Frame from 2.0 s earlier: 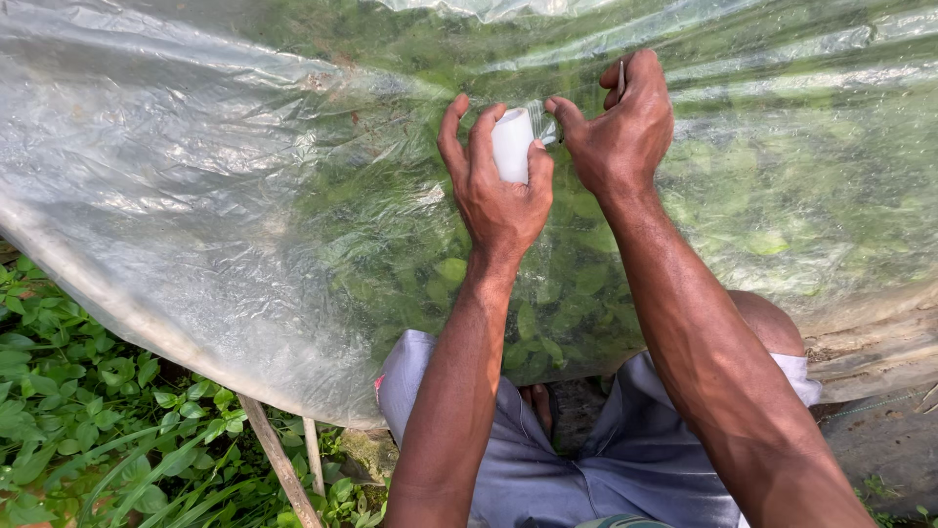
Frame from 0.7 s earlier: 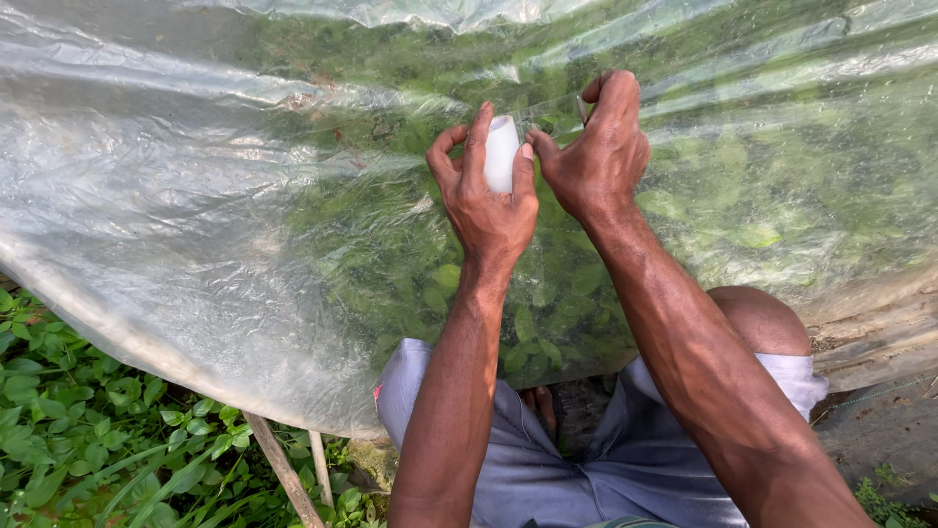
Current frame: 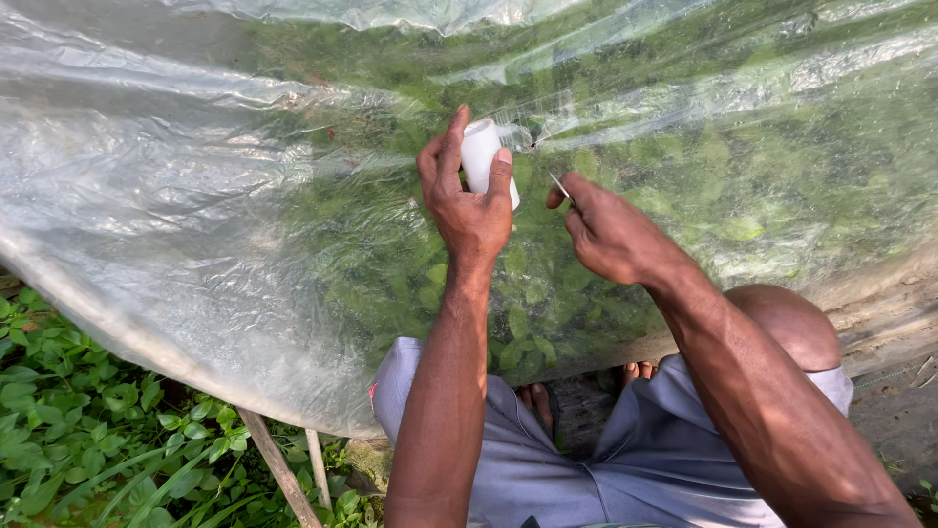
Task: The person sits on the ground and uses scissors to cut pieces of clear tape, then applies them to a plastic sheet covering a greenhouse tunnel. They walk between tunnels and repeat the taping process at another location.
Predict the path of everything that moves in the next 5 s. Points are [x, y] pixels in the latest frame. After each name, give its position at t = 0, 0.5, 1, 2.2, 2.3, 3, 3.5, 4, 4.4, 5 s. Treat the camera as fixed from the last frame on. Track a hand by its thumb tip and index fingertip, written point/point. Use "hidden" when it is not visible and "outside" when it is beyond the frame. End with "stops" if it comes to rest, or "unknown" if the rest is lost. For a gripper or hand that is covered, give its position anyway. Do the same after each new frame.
white roll of clear tape: [487, 161] [487, 172] [483, 179] [476, 192] stops
small red-handled scissors: [563, 191] [567, 222] [562, 218] [519, 226] [518, 218] [514, 211] [512, 211] [512, 206] [505, 190] [504, 190]
left hand: [503, 156]/[462, 112] [498, 158]/[458, 116] [490, 163]/[451, 121] [476, 178]/[455, 147] [475, 178]/[453, 147] [471, 179]/[452, 148] [469, 179]/[452, 147] stops
right hand: [576, 220]/[553, 209] [566, 234]/[550, 222] [549, 245]/[536, 219] [525, 251]/[511, 231] [525, 243]/[514, 223] [519, 239]/[515, 219] [518, 241]/[516, 221] [517, 237]/[516, 214] [508, 221]/[511, 202] [508, 221]/[511, 202]

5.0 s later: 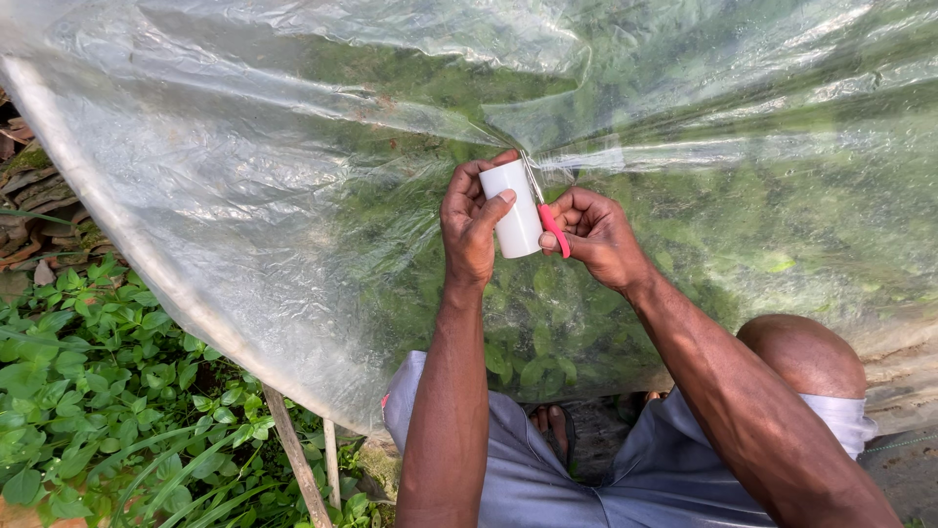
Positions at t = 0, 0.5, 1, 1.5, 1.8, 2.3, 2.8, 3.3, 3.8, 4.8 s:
white roll of clear tape: [511, 208] [512, 211] [488, 218] [509, 235] [516, 237] [516, 237] [524, 231] [528, 228] [531, 227] [537, 224]
small red-handled scissors: [542, 208] [543, 199] [581, 193] [585, 184] [571, 148] [570, 129] [562, 119] [562, 122] [570, 143] [649, 136]
left hand: [507, 193]/[495, 169] [508, 195]/[498, 171] [476, 207]/[475, 177] [506, 212]/[499, 155] [523, 218]/[502, 157] [522, 217]/[495, 158] [532, 209]/[504, 151] [534, 207]/[506, 149] [538, 204]/[509, 148] [537, 196]/[517, 139]
right hand: [543, 237]/[547, 221] [545, 229]/[549, 212] [570, 202]/[576, 177] [565, 177]/[592, 178] [549, 156]/[586, 164] [550, 134]/[581, 141] [545, 132]/[584, 132] [546, 135]/[574, 136] [553, 153]/[588, 153] [617, 142]/[642, 135]

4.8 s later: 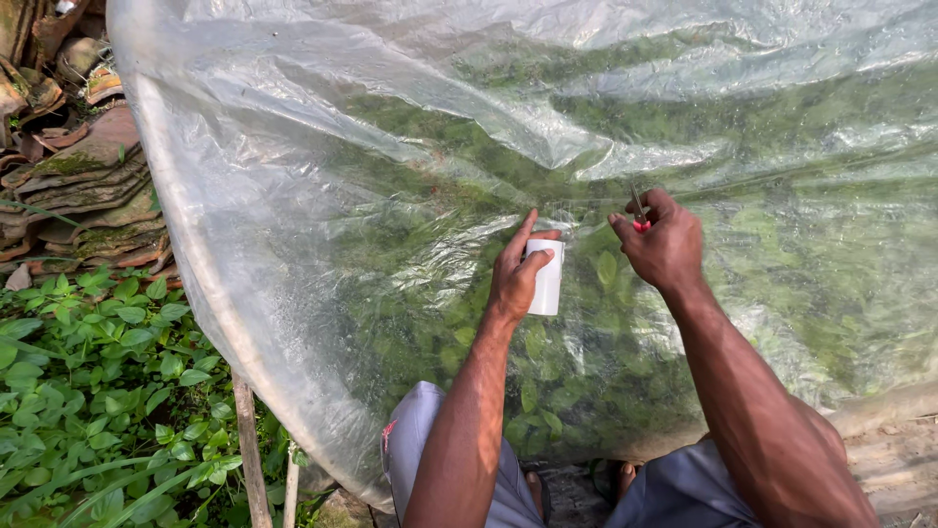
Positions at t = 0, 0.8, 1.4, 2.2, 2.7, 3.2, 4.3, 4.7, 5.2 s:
white roll of clear tape: [544, 276] [528, 274] [542, 274] [534, 272] [517, 269] [529, 278] [519, 286] stops
small red-handled scissors: [639, 216] [659, 251] [595, 266] [569, 245] [568, 246] [642, 243] [562, 291] [608, 280] [618, 274]
left hand: [547, 251]/[533, 205] [513, 251]/[517, 210] [532, 249]/[534, 212] [521, 248]/[518, 207] [502, 244]/[501, 206] [514, 255]/[516, 212] [499, 266]/[516, 246] [505, 264]/[521, 245] [508, 264]/[522, 246]
right hand: [614, 217]/[633, 215] [634, 248]/[623, 236] [605, 276]/[606, 218] [570, 261]/[590, 186] [569, 261]/[563, 202] [606, 245]/[615, 258] [556, 313]/[547, 251] [578, 266]/[585, 290] [593, 271]/[580, 277]

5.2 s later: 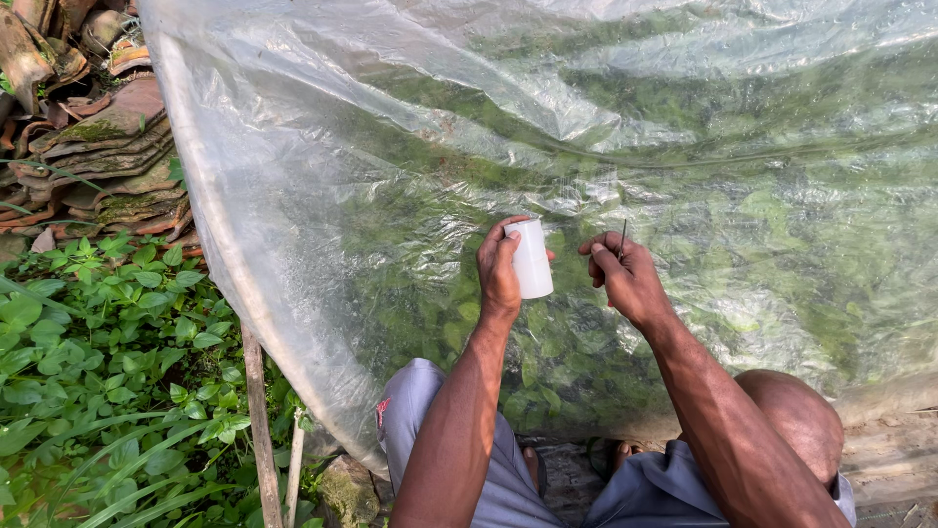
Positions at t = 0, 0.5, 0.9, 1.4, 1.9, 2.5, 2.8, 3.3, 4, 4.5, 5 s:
white roll of clear tape: [529, 258] [549, 259] [567, 254] [569, 263] [575, 272] [572, 266] [560, 258] [549, 256] [564, 263] [547, 247] [549, 247]
small red-handled scissors: [621, 249] [630, 244] [636, 241] [630, 249] [633, 258] [620, 252] [618, 250] [621, 247] [631, 245] [635, 234] [635, 229]
left hand: [513, 235]/[527, 220] [540, 233]/[548, 218] [555, 231]/[565, 213] [567, 245]/[565, 224] [569, 255]/[579, 242] [582, 261]/[568, 236] [578, 252]/[552, 230] [575, 253]/[549, 234] [580, 254]/[558, 238] [572, 244]/[532, 232] [567, 246]/[539, 230]
right hand: [597, 246]/[583, 253] [600, 235]/[599, 259] [614, 236]/[604, 223] [589, 251]/[596, 255] [597, 257]/[602, 264] [596, 249]/[607, 258] [596, 247]/[608, 254] [594, 246]/[604, 256] [598, 245]/[612, 253] [602, 236]/[617, 245] [602, 231]/[617, 240]

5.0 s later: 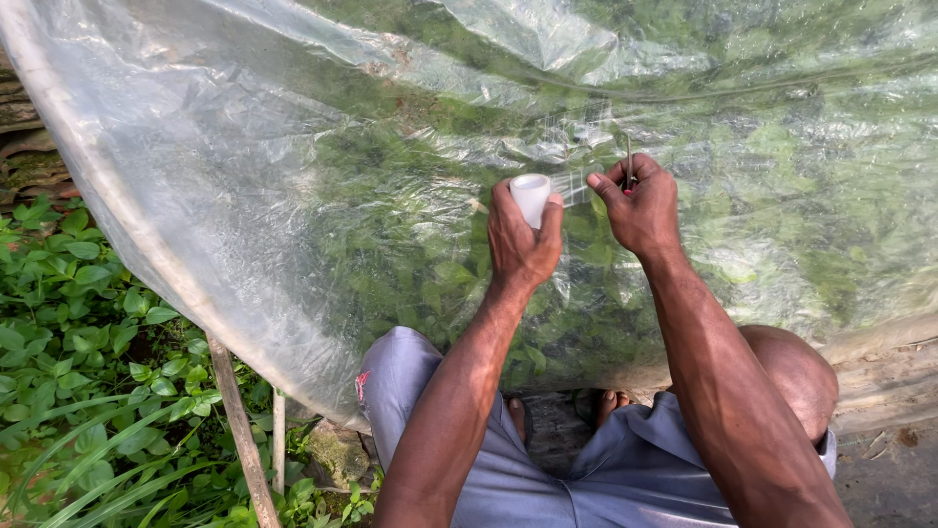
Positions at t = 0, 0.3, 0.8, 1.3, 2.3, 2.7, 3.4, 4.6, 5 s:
white roll of clear tape: [532, 201] [540, 191] [539, 183] [539, 181] [540, 178] [524, 177] [525, 164] [533, 162] [534, 162]
small red-handled scissors: [630, 175] [635, 164] [629, 157] [634, 152] [636, 152] [642, 141] [629, 143] [630, 125] [637, 122]
left hand: [553, 199]/[520, 180] [564, 192]/[528, 176] [562, 179]/[527, 163] [561, 182]/[529, 161] [562, 177]/[527, 159] [549, 177]/[506, 156] [551, 161]/[508, 136] stops
right hand: [593, 178]/[609, 188] [600, 167]/[614, 170] [595, 160]/[614, 166] [598, 157]/[612, 164] [605, 152]/[622, 166] [604, 148]/[627, 152] [594, 143]/[623, 152] [574, 144]/[633, 141] [588, 137]/[637, 139]

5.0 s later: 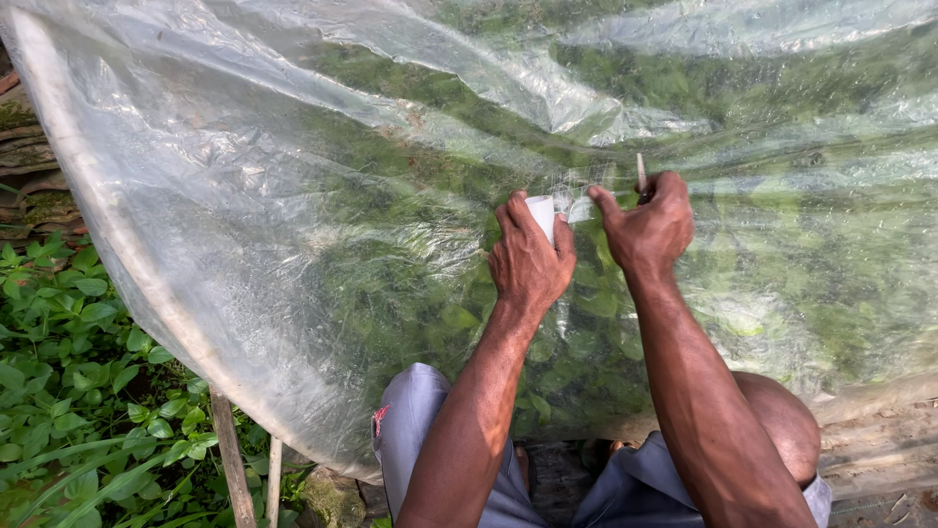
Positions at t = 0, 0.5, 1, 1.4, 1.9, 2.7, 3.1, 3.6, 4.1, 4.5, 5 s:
small red-handled scissors: [642, 179] [640, 178] [619, 181] [609, 188] [616, 189] [608, 190] [654, 188] [651, 178] [624, 187] [634, 191] [640, 188]
right hand: [594, 191]/[642, 195] [595, 190]/[637, 198] [576, 197]/[620, 202] [569, 205]/[610, 205] [574, 210]/[620, 209] [568, 215]/[616, 208] [610, 205]/[649, 206] [607, 191]/[646, 200] [585, 205]/[624, 207] [589, 211]/[635, 210] [605, 203]/[639, 205]

